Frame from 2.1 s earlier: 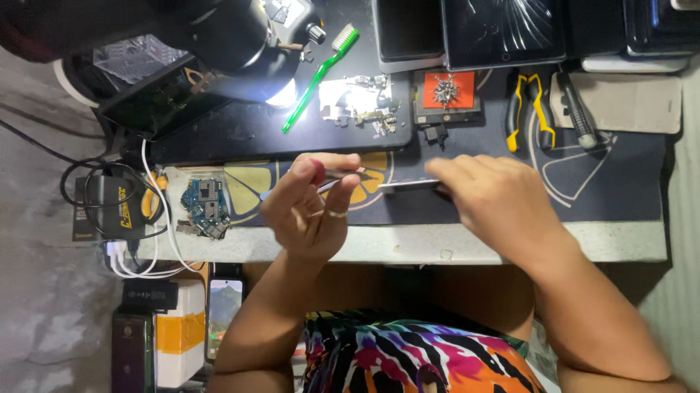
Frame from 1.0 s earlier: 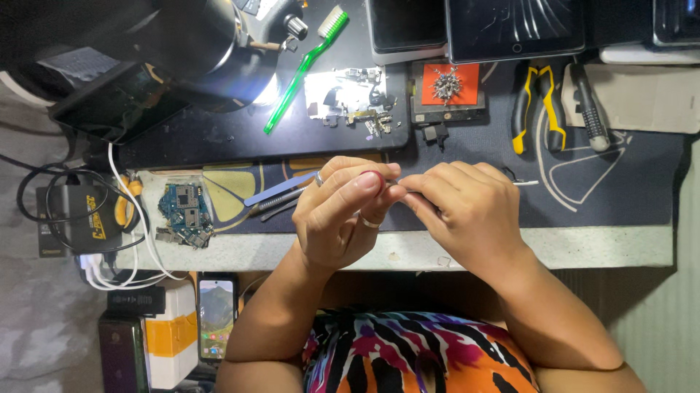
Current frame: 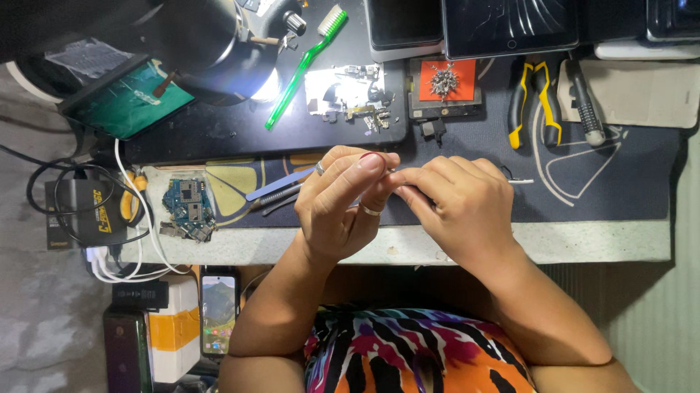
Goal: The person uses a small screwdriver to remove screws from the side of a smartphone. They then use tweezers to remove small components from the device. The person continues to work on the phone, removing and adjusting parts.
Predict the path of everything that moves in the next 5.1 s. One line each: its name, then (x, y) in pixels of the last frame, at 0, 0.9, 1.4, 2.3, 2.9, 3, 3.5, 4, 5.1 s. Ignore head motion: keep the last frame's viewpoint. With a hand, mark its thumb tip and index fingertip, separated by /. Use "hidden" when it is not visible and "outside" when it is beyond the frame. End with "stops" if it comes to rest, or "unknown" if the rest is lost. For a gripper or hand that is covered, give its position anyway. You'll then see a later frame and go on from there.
small screwdriver with red cap: (380, 165) (384, 167) (359, 173) (368, 170) (371, 173) (368, 172) (372, 170) (370, 166) (365, 167)
thin opened smartphone: (431, 182) (413, 193) (406, 191) stops
left hand: (398, 176)/(370, 158) (394, 178)/(380, 157) (377, 177)/(347, 165) (386, 179)/(359, 165) (390, 181)/(361, 167) (391, 180)/(361, 166) (393, 180)/(364, 169) (384, 179)/(358, 160) (373, 176)/(347, 153)
right hand: (396, 187)/(400, 181) (390, 188)/(398, 184) (382, 188)/(388, 179) (383, 190)/(390, 176) (384, 189)/(389, 175) (383, 190)/(390, 178) (385, 187)/(389, 182) (386, 186)/(388, 177) (380, 188)/(386, 173)

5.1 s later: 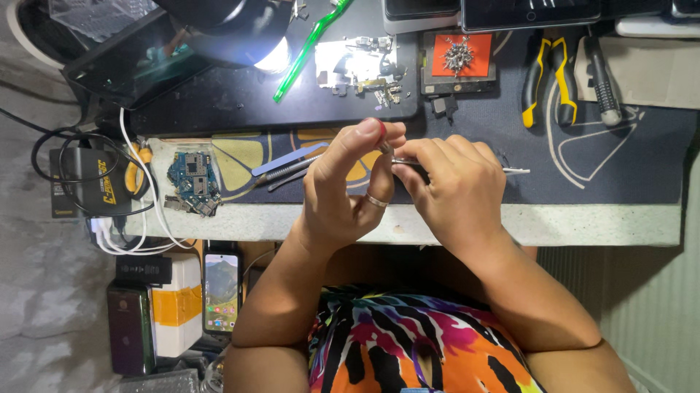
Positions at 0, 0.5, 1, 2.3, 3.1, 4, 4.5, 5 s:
small screwdriver with red cap: (384, 143) (385, 147) (390, 142) (400, 141) (396, 148) (359, 146) (398, 174) (403, 181)
thin opened smartphone: (422, 168) (424, 167) (426, 166) (438, 165) (430, 167) (430, 165) (438, 174) (450, 170)
left hand: (390, 153)/(367, 126) (392, 156)/(369, 129) (395, 153)/(376, 131) (415, 154)/(395, 130) (407, 153)/(384, 131) (380, 156)/(317, 130) (412, 181)/(376, 166) (418, 185)/(382, 177)
right hand: (394, 168)/(402, 152) (395, 169)/(403, 154) (397, 168)/(405, 154) (404, 168)/(412, 160) (402, 168)/(410, 158) (399, 160)/(410, 157) (448, 135)/(450, 131) (505, 66)/(505, 62)

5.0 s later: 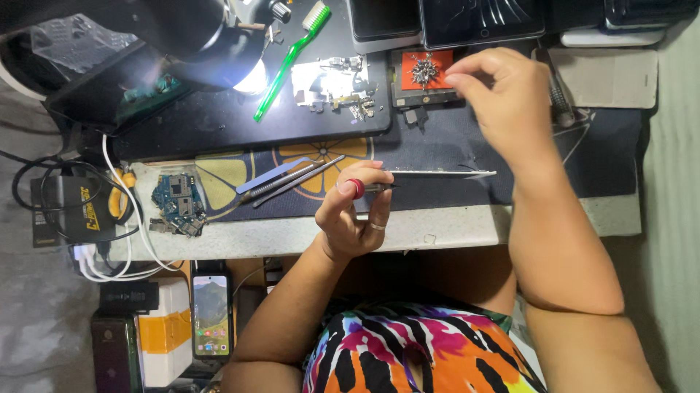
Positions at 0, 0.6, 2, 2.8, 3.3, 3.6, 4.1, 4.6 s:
small screwdriver with red cap: (372, 188) (368, 183) (337, 183) (328, 181) (331, 184) (337, 183) (369, 185) (383, 169)
thin opened smartphone: (413, 175) (407, 174) (392, 179) (389, 178) (390, 179) (393, 179) (397, 179) (406, 181)
left hand: (387, 192)/(350, 184) (384, 186)/(346, 181) (355, 187)/(303, 182) (346, 189)/(289, 182) (349, 189)/(296, 182) (352, 186)/(307, 181) (374, 187)/(373, 181) (392, 183)/(391, 161)
right hand: (456, 80)/(455, 76) (448, 77)/(451, 72) (402, 187)/(399, 174) (380, 186)/(386, 175) (379, 185)/(382, 173) (379, 186)/(380, 174) (383, 184)/(384, 172) (389, 185)/(390, 173)

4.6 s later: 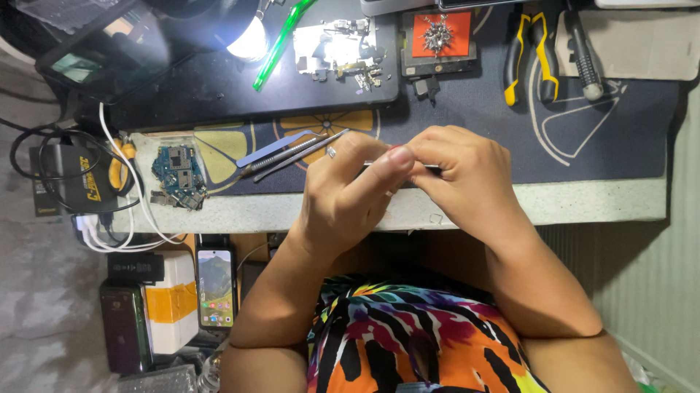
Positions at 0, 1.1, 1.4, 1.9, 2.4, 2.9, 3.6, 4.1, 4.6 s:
small screwdriver with red cap: (398, 154) (399, 156) (394, 156) (382, 152) (362, 156) (327, 134) (340, 139) (340, 129) (382, 149)
thin opened smartphone: (422, 166) (425, 163) (422, 166) (420, 166) (422, 165) (413, 163) (410, 158) (414, 153) (419, 158)
left hand: (406, 168)/(409, 146) (409, 168)/(394, 157) (401, 166)/(389, 158) (399, 165)/(374, 146) (388, 170)/(340, 139) (362, 147)/(276, 125) (373, 145)/(296, 126) (369, 138)/(293, 118) (410, 160)/(352, 138)
right hand: (403, 168)/(404, 155) (402, 167)/(399, 153) (403, 170)/(399, 154) (403, 173)/(405, 157) (399, 174)/(401, 155) (410, 151)/(413, 144) (469, 39)/(464, 26) (440, 185)/(437, 149) (419, 167)/(422, 153)

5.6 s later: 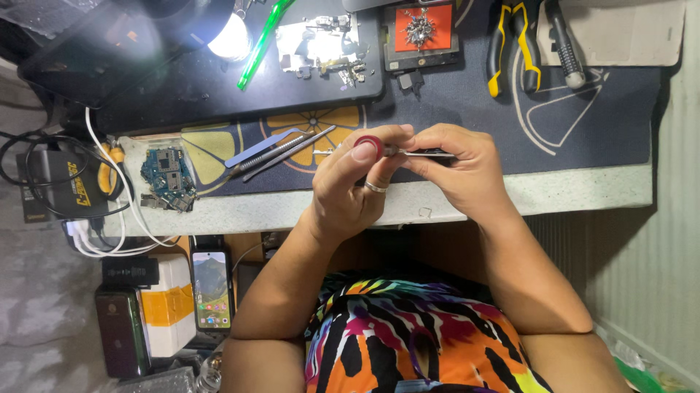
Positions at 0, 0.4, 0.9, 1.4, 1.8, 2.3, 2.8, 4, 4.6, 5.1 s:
small screwdriver with red cap: (383, 150) (385, 146) (400, 136) (393, 123) (390, 133) (391, 136) (414, 140) (430, 132) (419, 136) (411, 137)
left hand: (400, 155)/(373, 138) (403, 154)/(377, 136) (410, 155)/(401, 131) (410, 143)/(393, 112) (414, 146)/(380, 118) (413, 148)/(384, 123) (423, 154)/(430, 133) (405, 152)/(441, 130) (421, 155)/(428, 136) (418, 151)/(417, 137)
right hand: (405, 162)/(406, 148) (406, 162)/(406, 145) (407, 161)/(409, 147) (407, 161)/(408, 149) (406, 159)/(410, 148) (406, 161)/(408, 149) (409, 162)/(413, 150) (410, 157)/(416, 137) (410, 156)/(413, 142) (408, 160)/(416, 149)

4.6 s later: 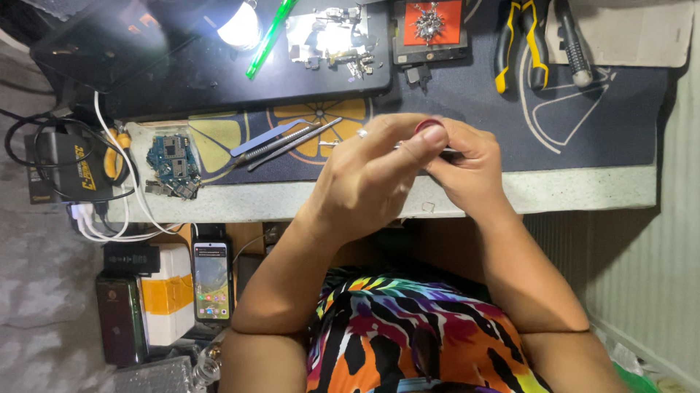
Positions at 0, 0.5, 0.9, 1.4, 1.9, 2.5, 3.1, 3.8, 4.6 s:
small screwdriver with red cap: (427, 131) (418, 132) (418, 134) (408, 125) (387, 120) (382, 118) (373, 119) (355, 106) (350, 132)
thin opened smartphone: (407, 148) (402, 150) (405, 150) (412, 150) (411, 151) (410, 150) (409, 150) (407, 148) (393, 156)
left hand: (427, 150)/(437, 129) (424, 146)/(425, 130) (420, 150)/(420, 133) (416, 141)/(402, 109) (405, 138)/(369, 98) (405, 136)/(359, 99) (398, 134)/(344, 102) (382, 123)/(309, 84) (374, 137)/(320, 129)
right hand: (415, 153)/(418, 139) (413, 157)/(421, 146) (415, 156)/(418, 143) (411, 157)/(415, 142) (409, 158)/(415, 142) (408, 158)/(414, 141) (408, 157)/(413, 142) (408, 155)/(413, 142) (449, 40)/(447, 25)

